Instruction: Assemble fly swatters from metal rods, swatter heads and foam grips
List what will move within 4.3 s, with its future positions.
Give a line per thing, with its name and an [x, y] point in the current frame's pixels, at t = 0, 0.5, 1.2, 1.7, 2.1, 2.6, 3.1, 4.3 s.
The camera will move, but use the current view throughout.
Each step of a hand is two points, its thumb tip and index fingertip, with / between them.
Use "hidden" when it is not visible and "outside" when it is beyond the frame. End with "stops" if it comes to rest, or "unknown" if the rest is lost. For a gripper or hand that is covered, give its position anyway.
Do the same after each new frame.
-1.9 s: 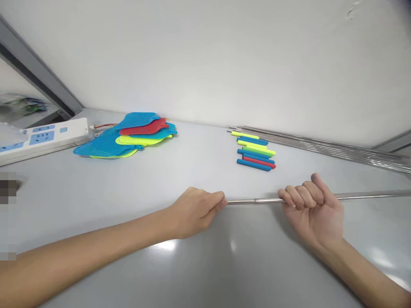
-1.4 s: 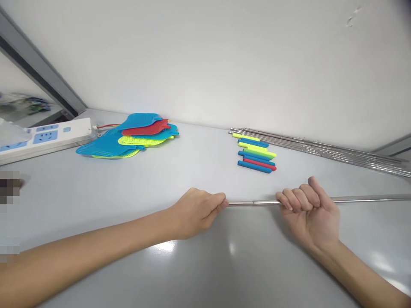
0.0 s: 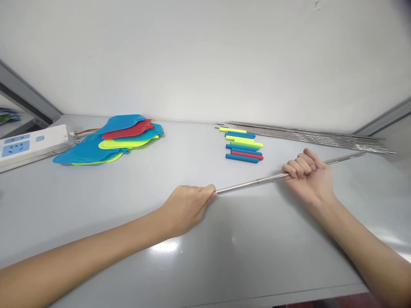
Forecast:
telescopic metal rod: [277, 176] [279, 180] [288, 181] [289, 177] [279, 175] [273, 178] [270, 178] [281, 187]
left hand: [212, 196]/[205, 206] [210, 196]/[203, 207] [211, 197]/[203, 208] [211, 200]/[207, 208] [216, 197]/[206, 206] [215, 195]/[207, 202] [215, 194]/[209, 200] [207, 203]/[206, 210]
right hand: [305, 153]/[313, 171] [309, 155]/[315, 177] [309, 158]/[316, 182] [311, 151]/[320, 172] [305, 152]/[312, 165] [301, 154]/[310, 166] [298, 158]/[308, 167] [302, 169]/[311, 185]

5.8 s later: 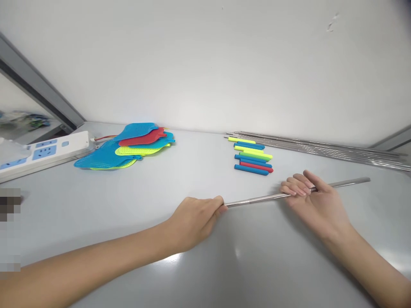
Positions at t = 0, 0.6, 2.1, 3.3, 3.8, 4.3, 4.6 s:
telescopic metal rod: [280, 196] [275, 197] [275, 208] [281, 201] [288, 202] [290, 205] [307, 216]
left hand: [223, 207]/[215, 218] [223, 208]/[215, 215] [216, 215]/[211, 224] [223, 216]/[215, 224] [223, 215]/[214, 223] [222, 213]/[213, 225] [220, 216]/[213, 227]
right hand: [305, 174]/[313, 189] [306, 176]/[318, 185] [303, 191]/[315, 206] [304, 178]/[312, 192] [302, 180]/[312, 197] [304, 183]/[312, 201] [315, 195]/[321, 219]

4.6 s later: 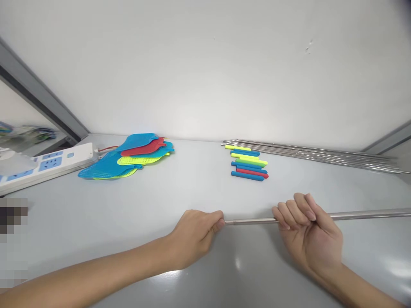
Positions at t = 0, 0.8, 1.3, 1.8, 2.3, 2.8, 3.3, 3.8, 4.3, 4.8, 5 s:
telescopic metal rod: [301, 219] [284, 220] [285, 215] [280, 205] [286, 212] [290, 216] [282, 219] [280, 192] [284, 202] [277, 206] [278, 189]
left hand: [218, 222]/[211, 234] [213, 228]/[215, 237] [219, 225]/[218, 236] [225, 219]/[216, 232] [226, 224]/[217, 237] [223, 228]/[216, 240] [221, 229]/[213, 241] [220, 216]/[216, 224] [205, 216]/[209, 225] [207, 218]/[208, 225] [217, 216]/[212, 227]
right hand: [307, 199]/[314, 222] [289, 201]/[296, 221] [288, 195]/[296, 215] [299, 185]/[303, 193] [292, 188]/[304, 214] [284, 192]/[293, 220] [275, 195]/[283, 221] [272, 171]/[281, 195] [269, 180]/[276, 204] [266, 186]/[272, 210] [264, 171]/[272, 196]

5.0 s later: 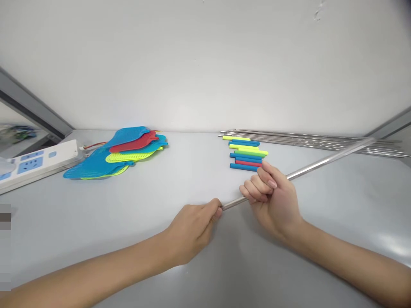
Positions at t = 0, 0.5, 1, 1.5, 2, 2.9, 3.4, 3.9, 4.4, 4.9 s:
telescopic metal rod: [281, 181] [262, 175] [262, 180] [263, 193] [261, 194] [258, 196] [256, 188] [256, 183] [249, 168] [243, 178]
left hand: [216, 212]/[212, 224] [215, 212]/[220, 224] [227, 215]/[217, 232] [236, 217]/[231, 244] [230, 217]/[221, 243] [227, 215]/[218, 242] [228, 209]/[222, 237] [229, 204]/[231, 227] [211, 185]/[208, 194] [210, 188]/[206, 196]
right hand: [266, 162]/[275, 189] [279, 141]/[277, 149] [312, 122]/[321, 139] [301, 130]/[310, 150] [304, 129]/[308, 153] [294, 141]/[297, 164] [282, 139]/[290, 157] [298, 130]/[309, 141] [293, 137]/[306, 150] [284, 151]/[295, 164]

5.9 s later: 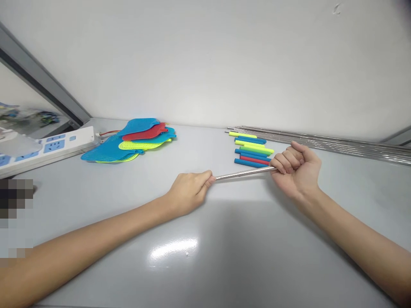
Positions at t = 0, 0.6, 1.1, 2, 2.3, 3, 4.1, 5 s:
telescopic metal rod: [247, 173] [249, 161] [246, 174] [239, 177] [239, 179] [238, 181] [235, 191] [238, 213]
left hand: [213, 179]/[206, 191] [215, 175]/[209, 186] [216, 180]/[209, 189] [213, 180]/[205, 188] [213, 180]/[205, 189] [214, 181]/[206, 190] [221, 190]/[213, 191] [218, 212]/[212, 219]
right hand: [292, 146]/[303, 165] [279, 140]/[296, 154] [278, 179]/[284, 185] [262, 175]/[262, 186] [261, 178]/[261, 188] [257, 181]/[254, 192] [246, 193]/[243, 207] [240, 211]/[255, 225]

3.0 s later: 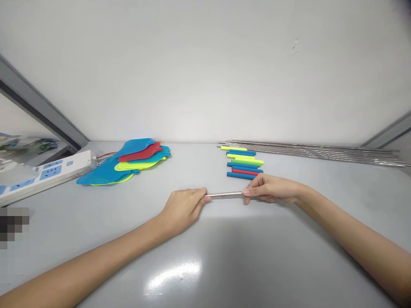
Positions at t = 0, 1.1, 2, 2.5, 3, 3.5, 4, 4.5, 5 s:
telescopic metal rod: [231, 195] [228, 205] [232, 228] [231, 229] [233, 204] [232, 204] [232, 204] [231, 202] [233, 210]
left hand: [208, 197]/[201, 206] [215, 206]/[208, 206] [213, 228]/[207, 236] [216, 228]/[209, 237] [211, 207]/[216, 199] [211, 206]/[210, 207] [210, 204]/[209, 202] [211, 203]/[205, 203] [212, 209]/[202, 215]
right hand: [248, 194]/[248, 204] [238, 207]/[237, 221] [233, 226]/[249, 240] [231, 226]/[248, 243] [239, 204]/[245, 219] [240, 206]/[242, 220] [241, 204]/[242, 219] [241, 203]/[242, 217] [240, 210]/[247, 225]

